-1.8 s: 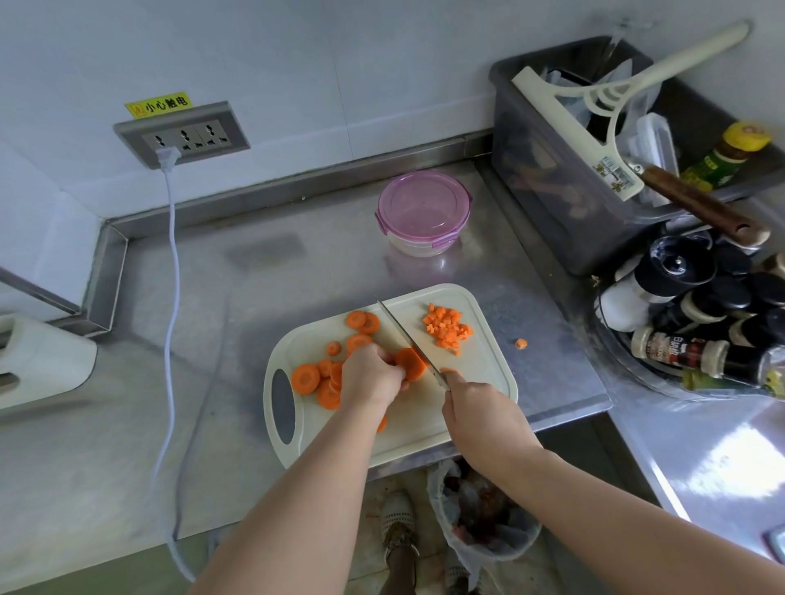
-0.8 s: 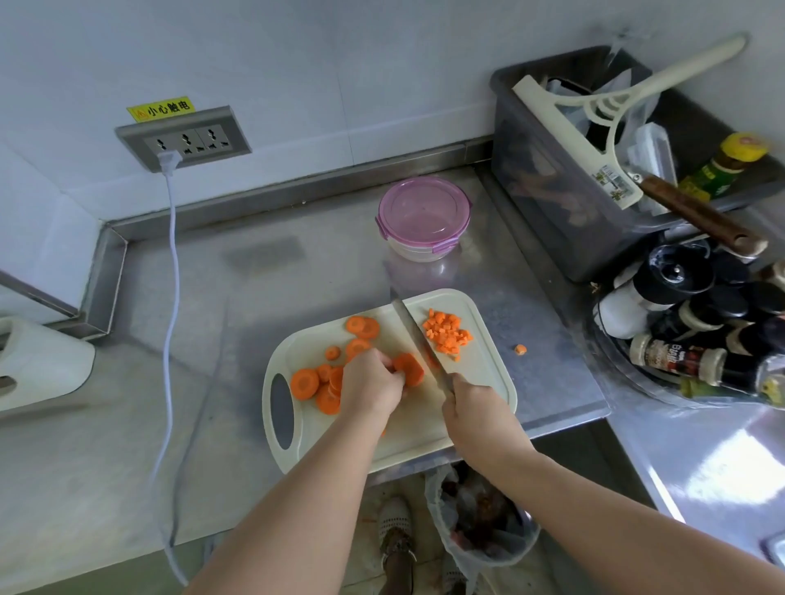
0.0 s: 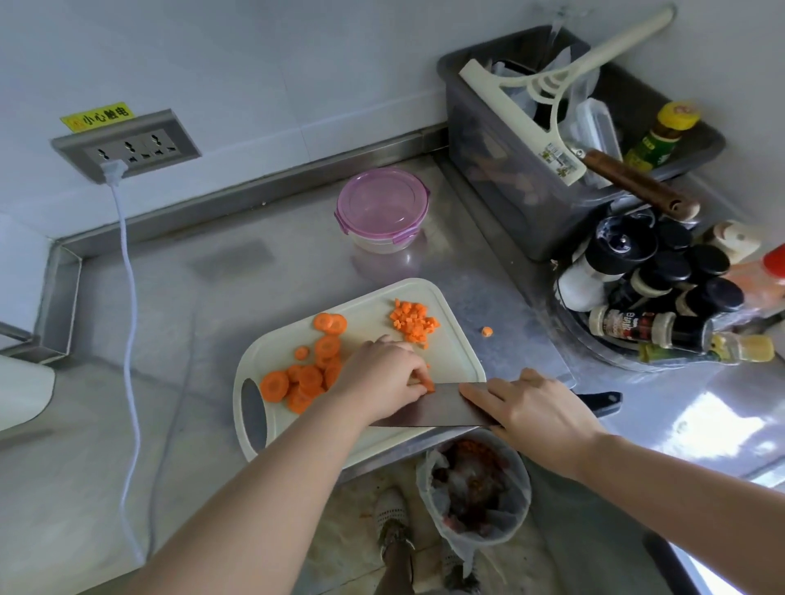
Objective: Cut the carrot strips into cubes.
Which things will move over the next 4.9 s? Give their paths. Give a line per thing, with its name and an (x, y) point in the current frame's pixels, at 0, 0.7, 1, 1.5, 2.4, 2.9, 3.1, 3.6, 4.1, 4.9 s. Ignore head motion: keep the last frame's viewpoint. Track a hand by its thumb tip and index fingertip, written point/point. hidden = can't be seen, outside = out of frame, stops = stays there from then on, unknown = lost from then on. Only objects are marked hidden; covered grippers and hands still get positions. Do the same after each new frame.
kitchen knife with black handle: (451, 405) (502, 316) (496, 318) (483, 333) (462, 372) (462, 377) (461, 375) (474, 380) (486, 380) (480, 392)
left hand: (430, 377)/(434, 372) (428, 376)/(429, 369) (426, 377)/(427, 359) (430, 368)/(422, 352) (424, 364)/(411, 352) (423, 370)/(405, 356) (419, 369)/(407, 353) (427, 368)/(406, 356) (425, 370)/(410, 356) (439, 375)/(405, 351)
right hand: (507, 442)/(479, 402) (537, 365)/(516, 346) (530, 361)/(506, 341) (515, 367)/(491, 365) (491, 396)/(482, 403) (491, 399)/(484, 406) (495, 397)/(482, 395) (514, 402)/(490, 387) (532, 407)/(507, 389) (530, 419)/(510, 414)

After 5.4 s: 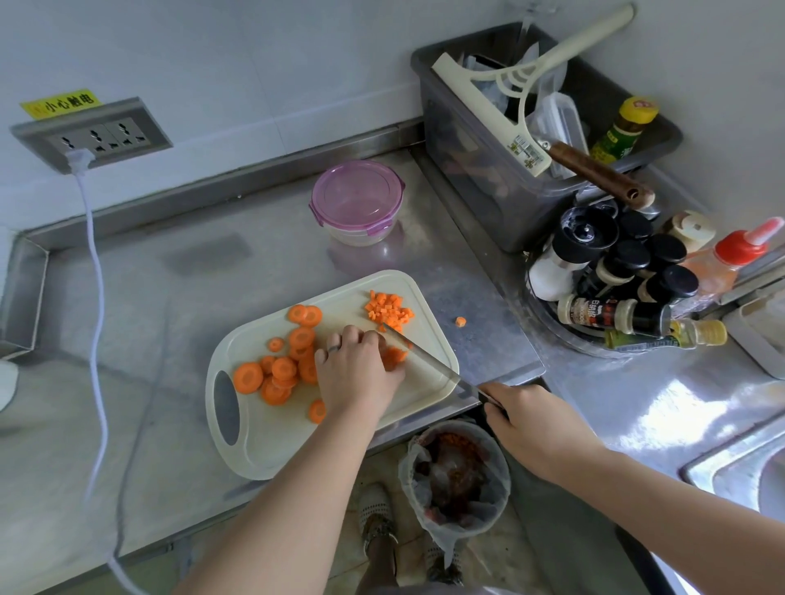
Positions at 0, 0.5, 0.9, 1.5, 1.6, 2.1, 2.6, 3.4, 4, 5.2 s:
kitchen knife with black handle: (446, 371) (434, 376) (429, 375) (430, 377) (433, 372) (443, 341) (415, 369) (407, 374) (409, 352) (392, 368)
carrot strips: (392, 357) (390, 359) (389, 357) (388, 358) (388, 356) (400, 339) stops
carrot slice stack: hidden hidden hidden hidden hidden hidden (354, 352) (368, 361) stops
left hand: (401, 354)/(377, 339) (394, 353)/(372, 349) (394, 352)/(371, 350) (397, 356)/(373, 348) (396, 354)/(374, 345) (375, 337)/(369, 328) (359, 358)/(340, 320) (354, 360)/(342, 352) (360, 359)/(357, 353) (355, 358)/(351, 355)
right hand: (489, 393)/(476, 398) (469, 398)/(461, 405) (465, 399)/(452, 397) (464, 404)/(459, 406) (465, 395)/(461, 403) (478, 364)/(471, 375) (445, 387)/(448, 403) (431, 397)/(428, 399) (433, 375)/(427, 377) (430, 408)/(422, 389)

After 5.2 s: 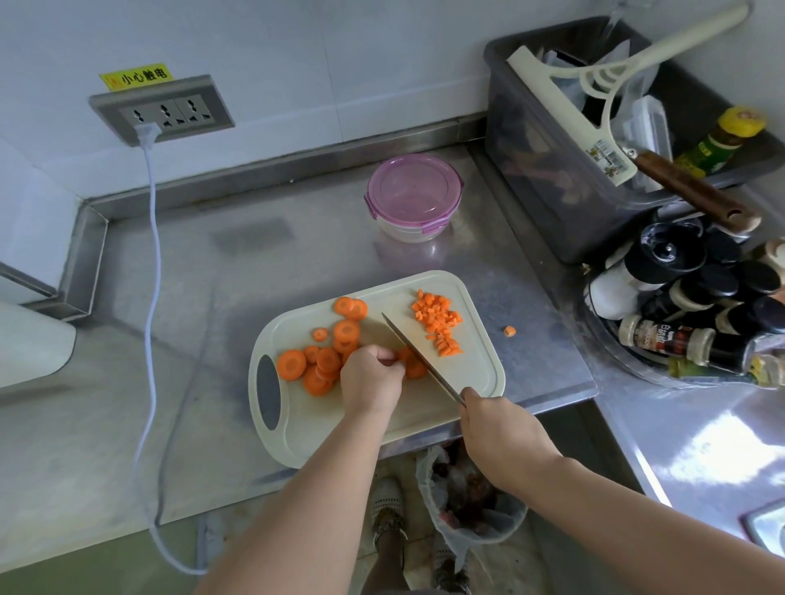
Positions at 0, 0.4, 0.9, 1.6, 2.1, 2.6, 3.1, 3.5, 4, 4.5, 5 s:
right hand: (474, 418)/(465, 396) (461, 395)/(463, 398) (470, 416)/(463, 405) (472, 418)/(460, 400) (458, 391)/(461, 397) (459, 410)/(457, 403) (468, 416)/(459, 404) (452, 401)/(456, 412) (451, 403)/(454, 410) (451, 406)/(452, 408) (461, 418)/(451, 400)

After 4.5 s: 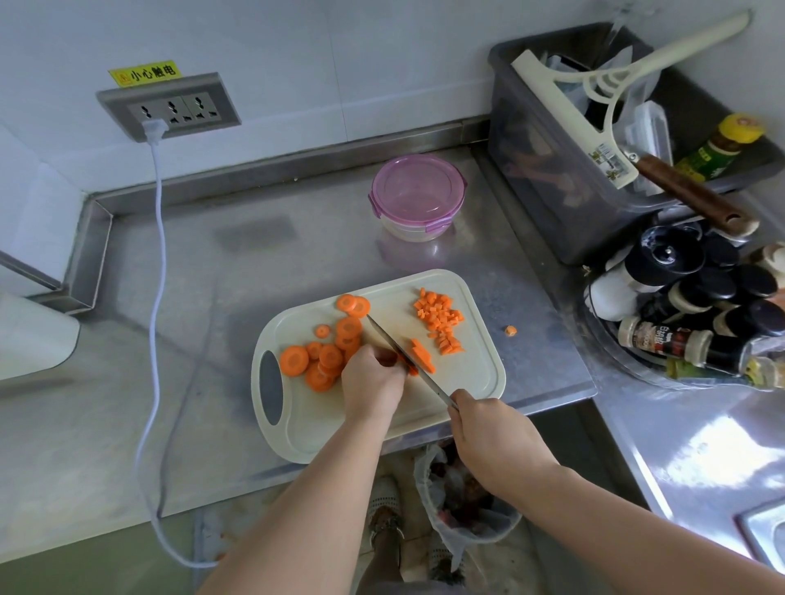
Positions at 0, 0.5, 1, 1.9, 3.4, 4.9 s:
kitchen knife with black handle: (424, 375) (423, 373) (425, 368) (492, 377) (449, 370) (444, 364)
left hand: (407, 354)/(401, 354) (406, 356)/(400, 355) (403, 357)/(398, 355) (348, 317)/(368, 289) (421, 372)/(408, 344) (412, 360)/(403, 339)
right hand: (452, 403)/(453, 406) (462, 416)/(452, 398) (455, 402)/(452, 403) (530, 402)/(515, 385) (474, 397)/(470, 405) (465, 388)/(464, 387)

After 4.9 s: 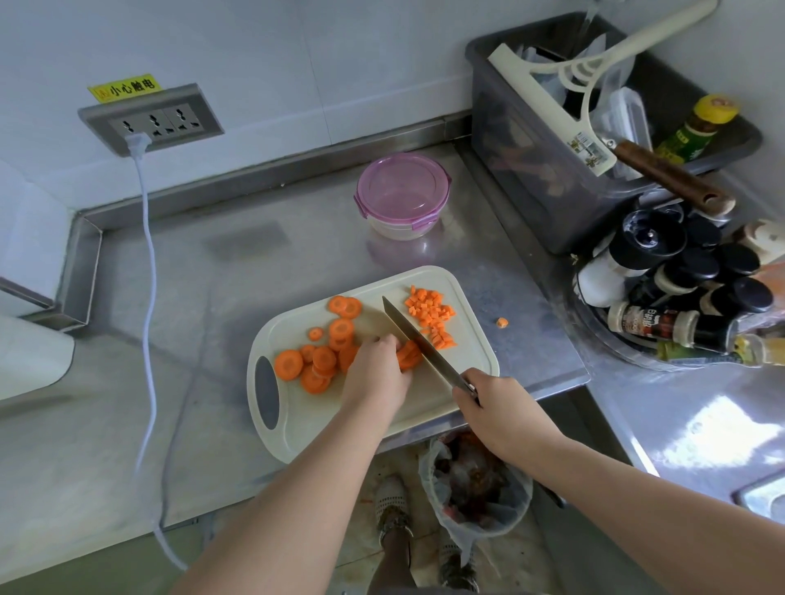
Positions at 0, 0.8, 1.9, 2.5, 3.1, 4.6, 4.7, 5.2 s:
kitchen knife with black handle: (437, 359) (437, 357) (426, 361) (429, 356) (425, 367) (417, 370) stops
left hand: (405, 357)/(396, 337) (414, 356)/(402, 341) (406, 359)/(398, 352) (410, 355)/(396, 346) (399, 354)/(389, 354) (391, 357)/(380, 359) (390, 355)/(380, 358) (398, 362)/(387, 354)
right hand: (458, 382)/(458, 381) (462, 383)/(461, 392) (466, 405)/(453, 378) (454, 381)/(454, 385) (461, 404)/(452, 393) (456, 408)/(448, 397) (459, 411)/(446, 394) (454, 404)/(446, 400)

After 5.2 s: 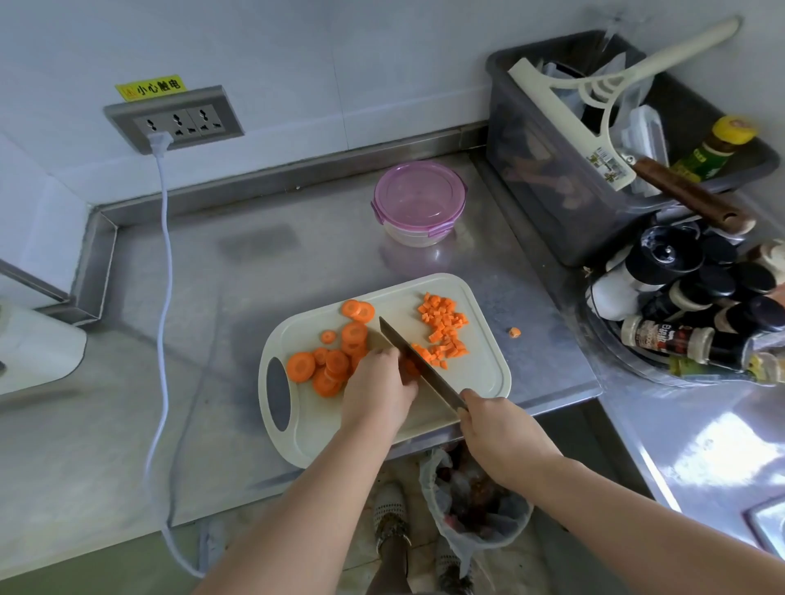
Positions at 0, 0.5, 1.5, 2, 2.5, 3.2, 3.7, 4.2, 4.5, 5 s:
kitchen knife with black handle: (432, 375) (460, 337) (466, 341) (450, 342) (437, 345) (423, 344) (426, 344) (440, 341) (448, 338) (432, 363)
carrot slice stack: (420, 359) (431, 349) (435, 348) (423, 348) (423, 348) (423, 348) (423, 348) (423, 348) (423, 348) hidden
round carrot slice: (326, 382) hidden hidden (324, 367) (325, 368) (325, 390) (326, 391) (351, 367) (366, 372) (390, 380)
left hand: (411, 368)/(400, 360) (422, 338)/(414, 323) (375, 293)/(403, 279) (338, 375)/(337, 346) (334, 368)/(334, 346) (336, 392)/(331, 364) (335, 391)/(318, 373) (353, 363)/(353, 346) (365, 359)/(367, 341) (394, 393)/(386, 370)
right hand: (466, 412)/(458, 407) (486, 358)/(486, 360) (497, 351)/(495, 337) (464, 361)/(470, 380) (453, 365)/(456, 382) (440, 364)/(444, 383) (441, 365)/(445, 384) (456, 363)/(459, 383) (465, 362)/(470, 383) (449, 385)/(461, 405)

